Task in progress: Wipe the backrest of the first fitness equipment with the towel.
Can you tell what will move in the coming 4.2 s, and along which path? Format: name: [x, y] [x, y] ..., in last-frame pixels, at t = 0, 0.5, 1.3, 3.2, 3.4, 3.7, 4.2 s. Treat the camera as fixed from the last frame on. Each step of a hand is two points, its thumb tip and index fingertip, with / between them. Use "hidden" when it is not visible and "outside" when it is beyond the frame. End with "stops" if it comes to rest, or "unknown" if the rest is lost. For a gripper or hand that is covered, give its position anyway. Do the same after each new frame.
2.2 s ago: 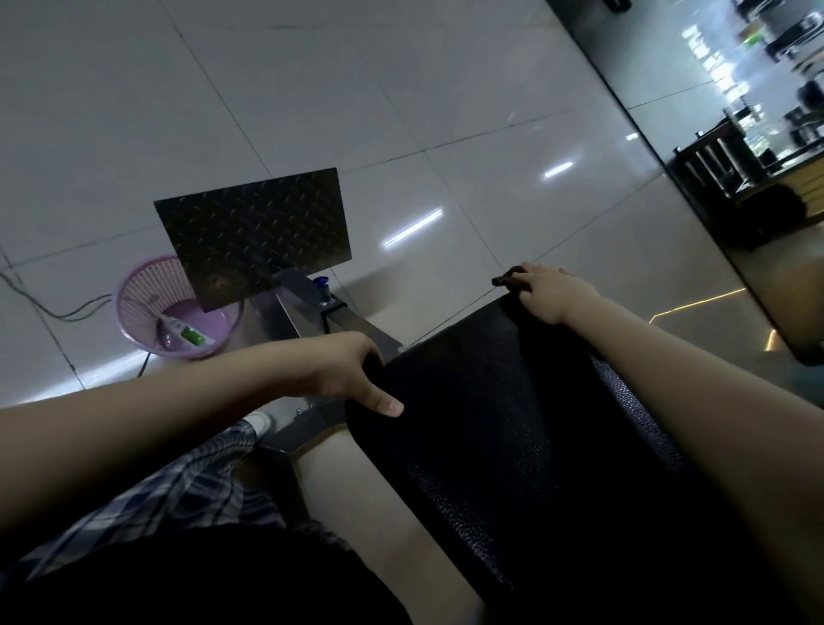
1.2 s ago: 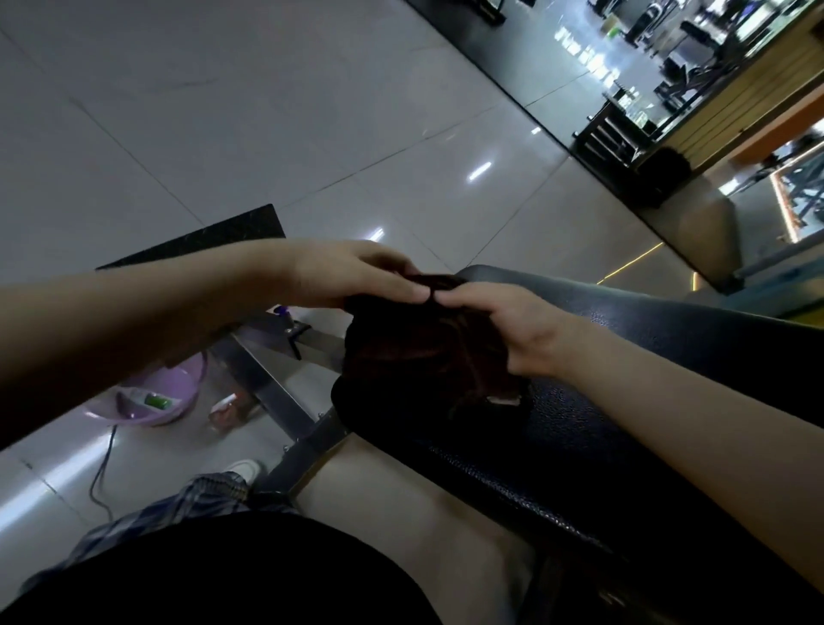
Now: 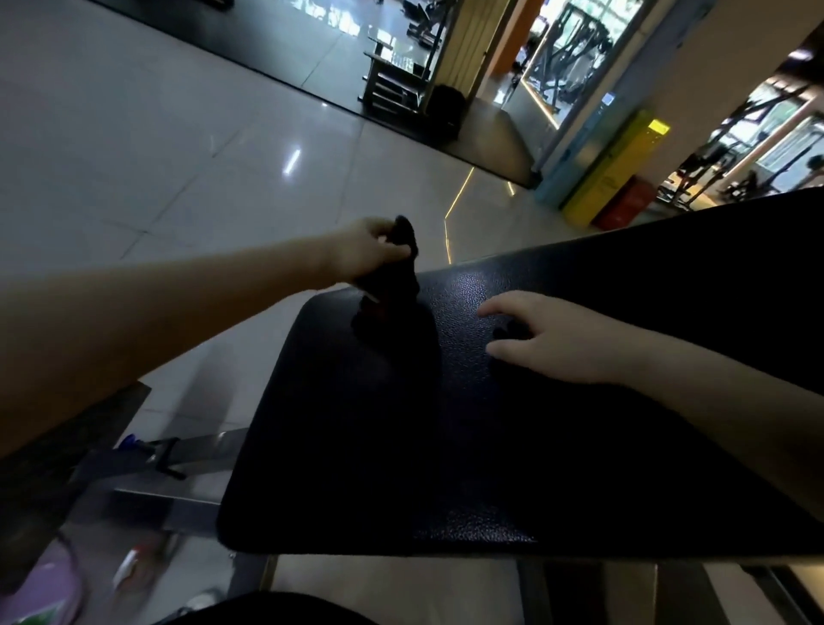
dark maroon towel: [391, 281] [428, 292] [386, 306] hidden [600, 334] [755, 436] [713, 314]
left hand: [408, 248]/[412, 248] [454, 320]/[477, 310] [407, 309]/[394, 273] unknown
right hand: [481, 346]/[467, 307] [487, 398]/[472, 340] [530, 428]/[536, 384] [564, 434]/[578, 359] [671, 438]/[684, 423] [823, 403]/outside outside

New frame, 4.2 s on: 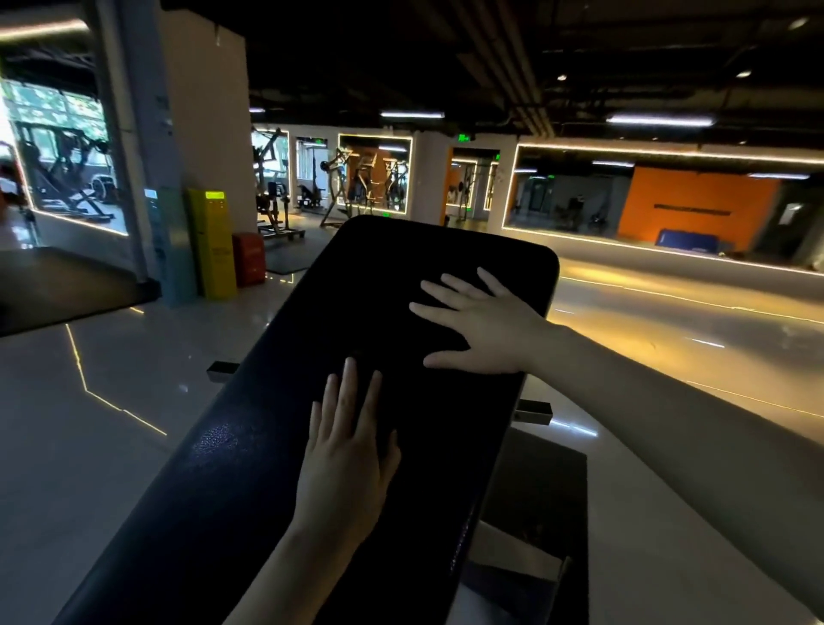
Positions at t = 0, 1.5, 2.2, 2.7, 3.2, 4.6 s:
dark maroon towel: [354, 387] [450, 427] [266, 322] [361, 364] [456, 402] [431, 317]
left hand: [399, 434]/[377, 370] [471, 495]/[476, 427] [281, 333]/[274, 305] [410, 377]/[404, 341] [482, 448]/[478, 389] [464, 368]/[462, 336]
right hand: [422, 360]/[408, 300] [436, 349]/[412, 300] [438, 346]/[411, 300] [443, 326]/[424, 282] [477, 309]/[447, 277] [492, 293]/[453, 259]

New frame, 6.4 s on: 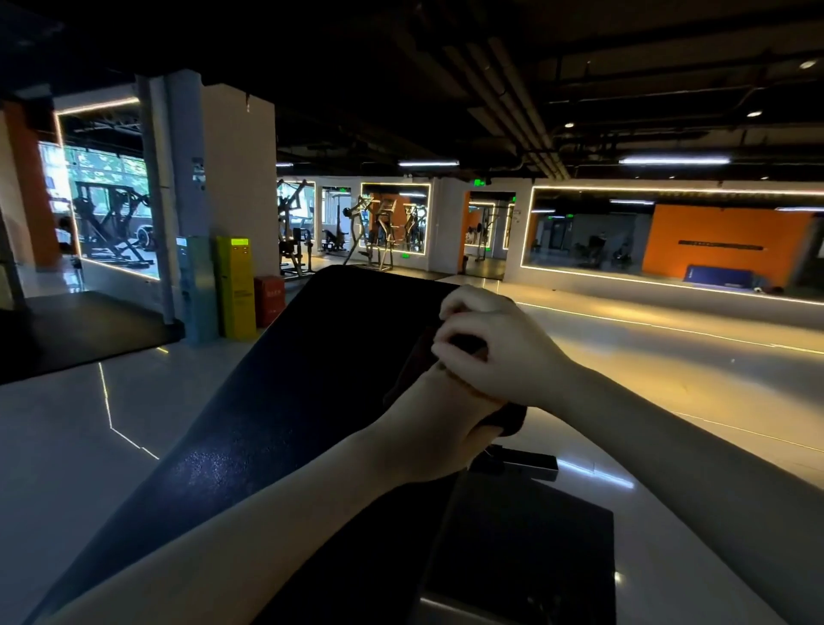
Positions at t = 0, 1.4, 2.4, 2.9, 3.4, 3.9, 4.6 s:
dark maroon towel: [444, 367] [367, 342] [445, 333] [458, 248] [494, 317] [471, 382] [460, 385]
left hand: [502, 421]/[515, 395] [360, 341]/[369, 313] [391, 324]/[407, 286] [415, 232]/[435, 205] [449, 357]/[467, 336] [464, 432]/[436, 384] [452, 435]/[410, 389]
right hand: [437, 350]/[436, 350] [377, 308]/[372, 281] [476, 298]/[476, 286] [500, 237]/[490, 203] unknown

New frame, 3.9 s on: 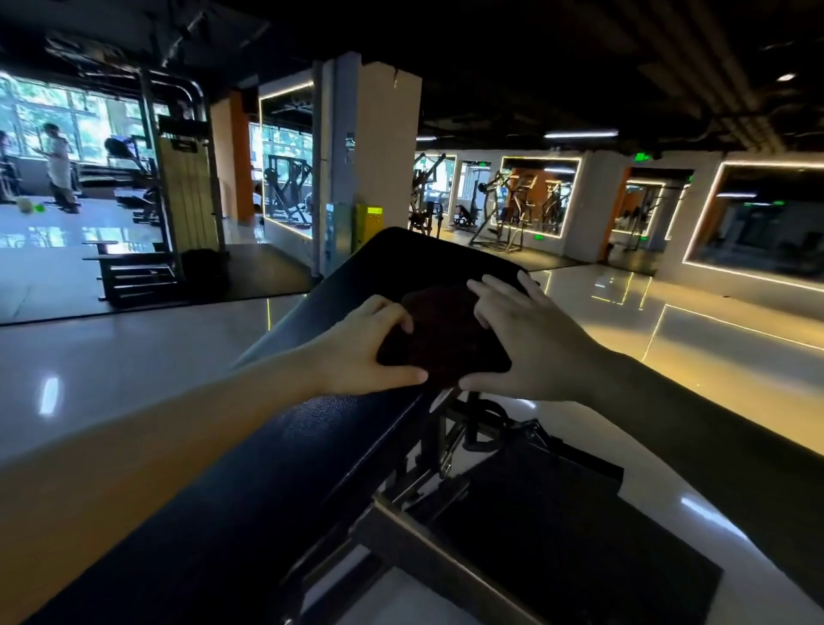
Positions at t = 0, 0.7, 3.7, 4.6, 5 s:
dark maroon towel: [444, 335] [443, 338] [428, 355] [407, 384] [426, 365]
left hand: [424, 375]/[417, 332] [421, 378]/[406, 336] [378, 437]/[423, 348] [365, 456]/[449, 343] [338, 455]/[430, 362]
right hand: [458, 385]/[480, 333] [432, 345]/[434, 321] [422, 379]/[462, 341] [393, 413]/[437, 375] [426, 380]/[466, 346]

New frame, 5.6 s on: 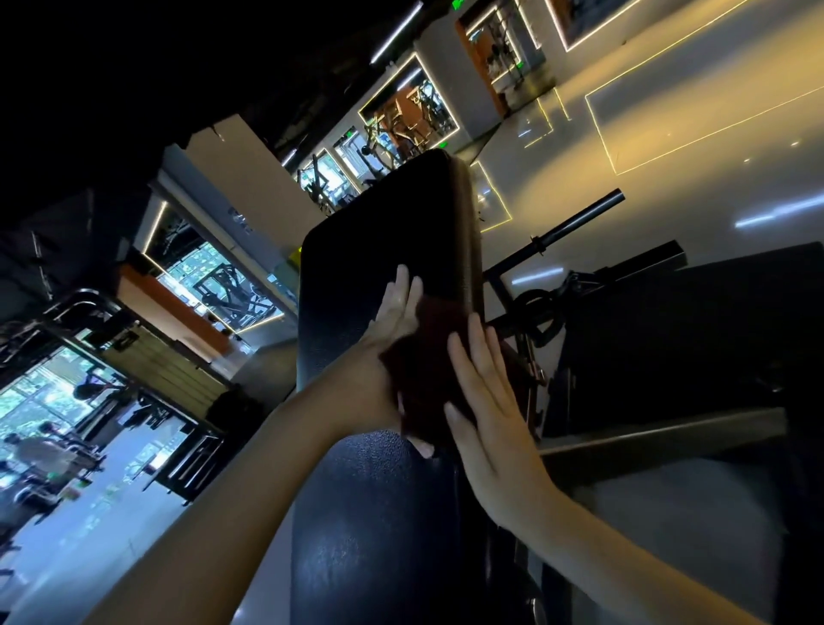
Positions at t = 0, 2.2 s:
dark maroon towel: [431, 367] [451, 240]
left hand: [445, 444]/[427, 271] [440, 464]/[420, 276]
right hand: [446, 403]/[456, 329] [452, 241]/[467, 194]

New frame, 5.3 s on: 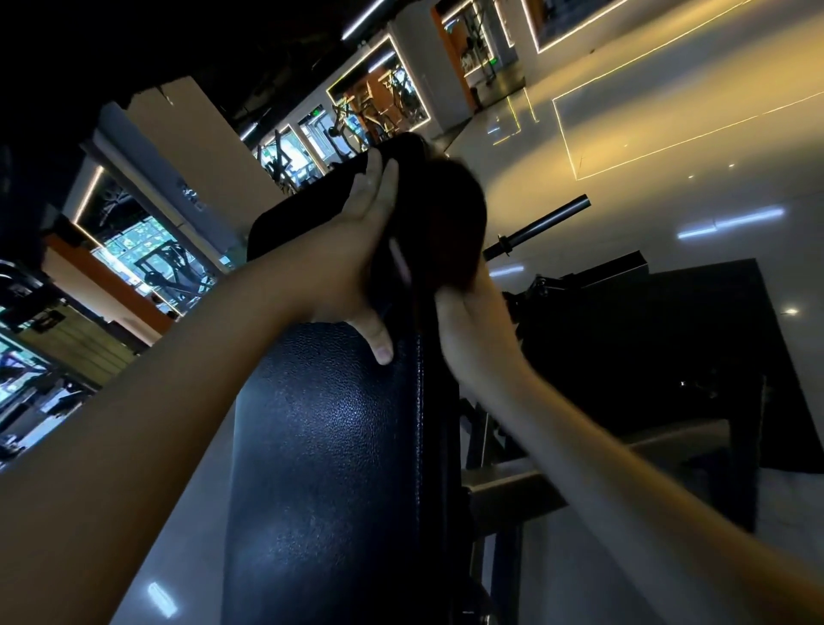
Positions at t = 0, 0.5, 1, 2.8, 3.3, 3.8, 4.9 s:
dark maroon towel: hidden [437, 231] [437, 268] [437, 445] [452, 338] [451, 422] [451, 450]

